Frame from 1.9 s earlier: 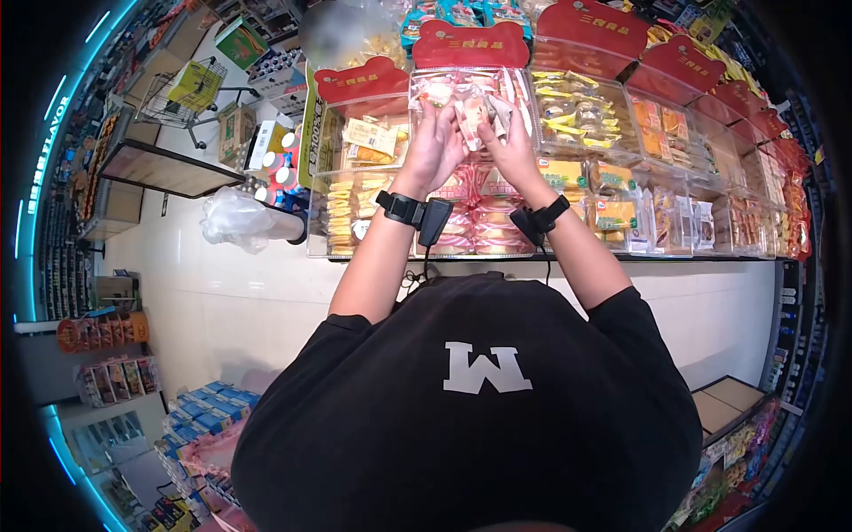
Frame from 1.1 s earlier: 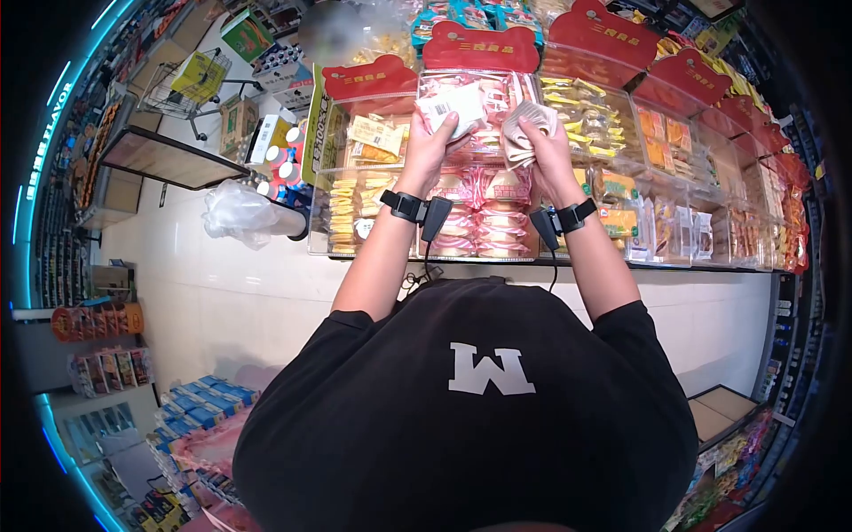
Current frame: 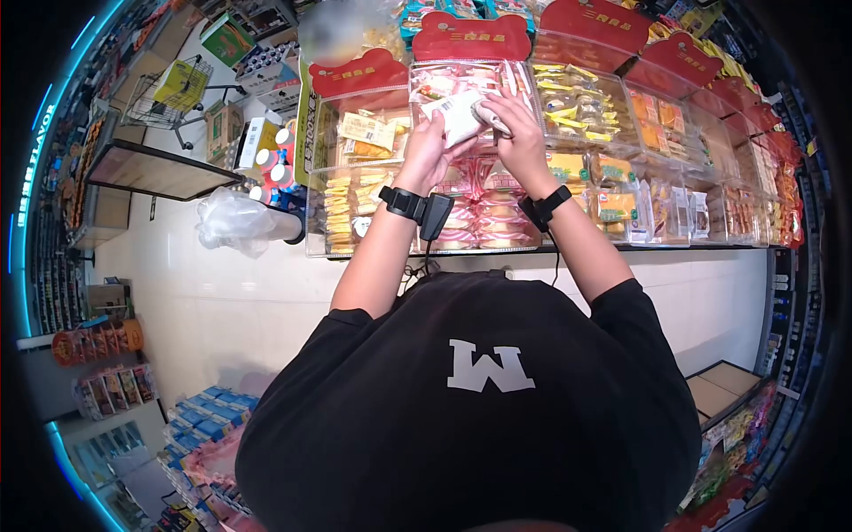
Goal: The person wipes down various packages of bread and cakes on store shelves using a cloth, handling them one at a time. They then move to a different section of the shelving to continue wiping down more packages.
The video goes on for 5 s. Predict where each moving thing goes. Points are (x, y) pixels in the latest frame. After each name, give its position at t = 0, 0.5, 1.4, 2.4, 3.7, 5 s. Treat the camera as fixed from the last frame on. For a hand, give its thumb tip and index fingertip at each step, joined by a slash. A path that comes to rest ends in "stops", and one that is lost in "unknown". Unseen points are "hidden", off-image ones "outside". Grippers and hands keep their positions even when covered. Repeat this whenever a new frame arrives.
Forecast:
grey striped cloth: (491, 117) (491, 122) (513, 117) (498, 92) (490, 85) (490, 89)
pink and white cake packet: (461, 118) (451, 124) (460, 126) (480, 94) (482, 102) hidden
left hand: (438, 109)/(459, 109) (428, 115)/(449, 116) (457, 110)/(459, 108) (484, 103)/(485, 71) (476, 110)/(477, 82) (459, 114)/(461, 98)
right hand: (506, 133)/(486, 102) (479, 133)/(486, 105) (499, 110)/(499, 103) (504, 105)/(502, 80) (504, 89)/(500, 81) (493, 101)/(495, 89)

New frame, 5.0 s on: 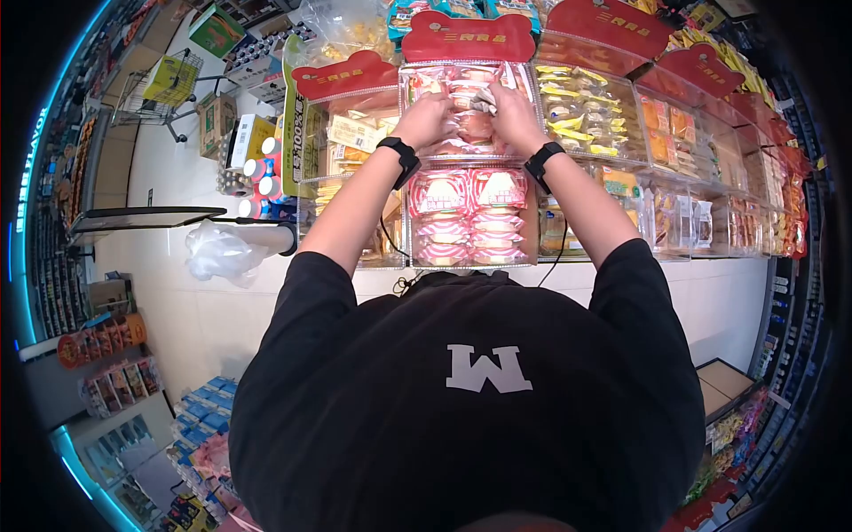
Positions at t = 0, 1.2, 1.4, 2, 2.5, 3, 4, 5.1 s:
grey striped cloth: (487, 100) (442, 129) (460, 118) (493, 93) (429, 118) (428, 131) (478, 87) (446, 106)
pink and white cake packet: hidden (432, 148) (432, 139) (421, 113) (415, 116) (414, 116) (424, 95) (409, 120)
left hand: (453, 128)/(455, 110) (417, 149)/(417, 144) (419, 146)/(418, 135) (406, 101)/(414, 95) (406, 97)/(422, 93) (402, 102)/(418, 95) (422, 103)/(422, 87) (397, 98)/(432, 91)
right hand: (491, 113)/(493, 99) (450, 143)/(450, 116) (456, 130)/(459, 109) (475, 81)/(483, 73) (436, 128)/(425, 101) (441, 136)/(423, 113) (455, 90)/(459, 74) (456, 121)/(440, 88)

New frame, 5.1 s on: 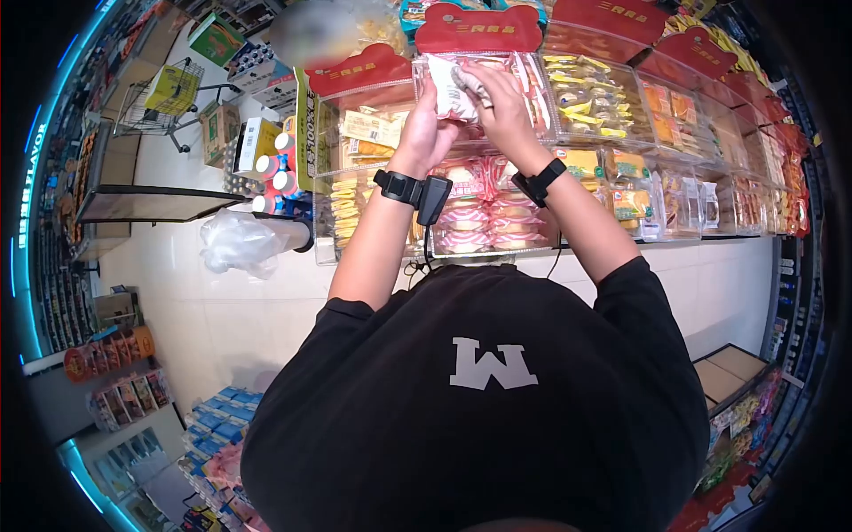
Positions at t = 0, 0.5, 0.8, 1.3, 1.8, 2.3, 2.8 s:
grey striped cloth: (471, 85) (484, 81) (490, 98) (483, 109) (461, 124) (475, 85) (463, 79)
pink and white cake packet: (449, 88) (447, 76) (456, 105) (460, 116) (446, 118) (448, 107) (448, 107)
pink and white cake packet: (440, 81) (440, 81) (440, 81) (440, 81) (440, 81) (438, 79) (425, 66)
left hand: (422, 79)/(455, 73) (437, 70)/(461, 73) (450, 123)/(448, 85) (464, 127)/(456, 115) (445, 138)/(441, 132) (429, 85)/(416, 78) (433, 70)/(429, 65)
right hand: (481, 101)/(466, 68) (475, 100)/(477, 69) (478, 120)/(476, 96) (479, 121)/(479, 98) (462, 133)/(465, 118) (461, 84)/(462, 74) (451, 70)/(450, 60)

